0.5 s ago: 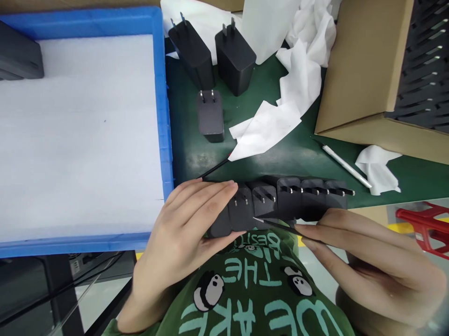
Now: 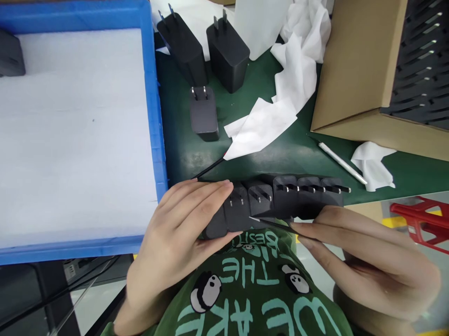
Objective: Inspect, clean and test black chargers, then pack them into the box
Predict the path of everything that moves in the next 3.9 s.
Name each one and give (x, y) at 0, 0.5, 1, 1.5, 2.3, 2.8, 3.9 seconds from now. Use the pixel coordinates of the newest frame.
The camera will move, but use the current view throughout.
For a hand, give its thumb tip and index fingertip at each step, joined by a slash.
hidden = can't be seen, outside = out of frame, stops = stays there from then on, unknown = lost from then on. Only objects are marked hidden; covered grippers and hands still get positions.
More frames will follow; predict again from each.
black tweezers: (289, 228) (289, 230) (290, 231) (311, 229) (309, 232) stops
left hand: (235, 225)/(232, 189) (234, 224)/(237, 188) (233, 224)/(235, 189) (231, 222)/(249, 218) (227, 221)/(250, 227) (231, 220)/(249, 227) (230, 219)/(247, 230)
right hand: (310, 234)/(300, 230) (310, 234)/(300, 227) (311, 234)/(299, 228) (328, 228)/(322, 228) (327, 230)/(318, 227) (331, 232)/(319, 225) (325, 233)/(316, 227)

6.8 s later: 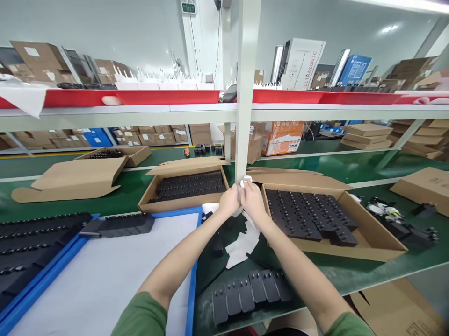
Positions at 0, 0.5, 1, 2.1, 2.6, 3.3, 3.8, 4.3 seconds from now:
white cleaning cloth: (246, 181) (258, 178) hidden (243, 181) (280, 285) (237, 294) (274, 289) (254, 287)
white solvent bottle with metal cap: (238, 202) (228, 179) (225, 181) (238, 198) stops
left hand: (244, 198)/(239, 192) (256, 182)/(252, 174) (253, 184)/(249, 176) (243, 200)/(235, 191) (231, 313)/(225, 255) (224, 318)/(220, 268) (236, 312)/(234, 267) (235, 312)/(232, 264)
right hand: (238, 188)/(241, 181) (254, 174)/(255, 173) (253, 175)/(252, 175) (245, 176)/(243, 180) (291, 311)/(280, 281) (242, 320)/(236, 292) (279, 309)/(273, 280) (267, 303)/(254, 283)

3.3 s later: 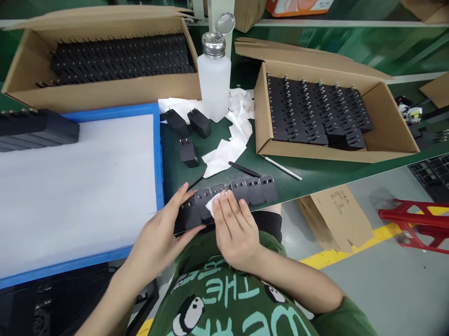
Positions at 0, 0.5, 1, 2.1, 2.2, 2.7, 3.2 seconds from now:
white cleaning cloth: (213, 203) (258, 196) (234, 196) (250, 196) (243, 192) (240, 192) (226, 157)
bunch of three black chargers: (203, 204) (210, 203) (210, 203) (209, 201) (209, 200) (207, 194) (204, 184)
left hand: (198, 222)/(187, 183) (213, 216)/(209, 179) (212, 215)/(205, 176) (212, 216)/(205, 174) (222, 211)/(215, 171) (234, 196)/(240, 169) (254, 252)/(261, 232)
right hand: (219, 223)/(211, 202) (259, 209)/(260, 189) (249, 207)/(234, 193) (264, 207)/(247, 193) (254, 204)/(242, 188) (257, 212)/(241, 194) (247, 151)/(224, 147)

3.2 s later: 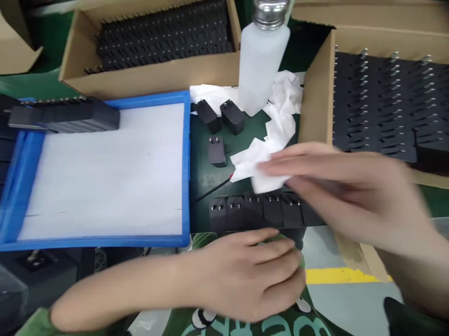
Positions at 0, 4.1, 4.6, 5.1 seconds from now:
white cleaning cloth: (268, 179) (310, 199) (321, 195) (312, 243)
left hand: (285, 297)/(294, 269) (288, 268)/(308, 232) (287, 266)/(310, 228) (220, 241)/(210, 187)
right hand: (299, 175)/(268, 167) (336, 199)/(327, 188) (349, 195)/(339, 195) (311, 240)/(306, 226)

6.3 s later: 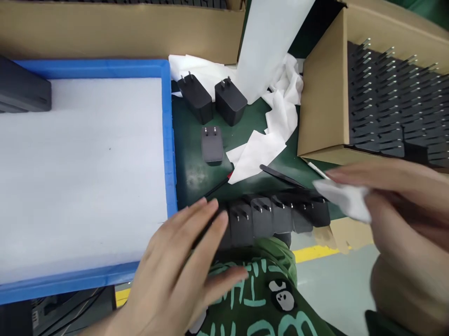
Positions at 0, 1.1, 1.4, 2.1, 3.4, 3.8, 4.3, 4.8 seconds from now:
white cleaning cloth: (345, 199) (253, 191) (284, 164) (225, 197) (381, 218) outside stops
bunch of three black chargers: (241, 225) (237, 213) (240, 212) (242, 215) (246, 229) (245, 221) (244, 227) hidden
bunch of three black chargers: (301, 214) (301, 214) (301, 214) (301, 214) (301, 214) (299, 213) (326, 214) (329, 233)
left hand: (239, 260)/(233, 219) (262, 258)/(288, 235) (263, 258)/(288, 235) (262, 266)/(288, 235) (231, 269)/(224, 198) (268, 244)/(267, 192) (270, 256)/(234, 191) unknown
right hand: (353, 197)/(323, 190) (253, 193)/(268, 193) (266, 175)/(277, 176) (213, 207)/(245, 193) (351, 206)/(342, 189) (294, 244)/(302, 189) (361, 259)/(335, 188) (425, 192)/(321, 200)

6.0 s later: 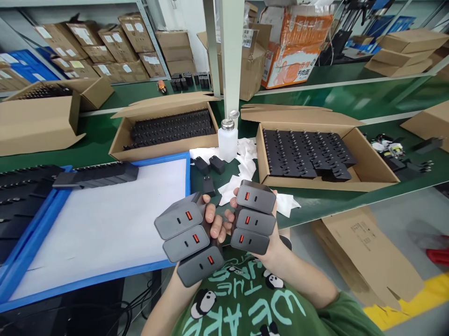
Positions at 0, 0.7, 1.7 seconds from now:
bunch of three black chargers: (187, 243) (193, 243) (177, 245)
bunch of three black chargers: (255, 221) (256, 222) (237, 225)
left hand: (193, 207)/(204, 202) (191, 210)/(210, 202) (182, 213)/(192, 202)
right hand: (271, 189)/(233, 205) (276, 192)/(239, 208) (249, 206)/(235, 209)

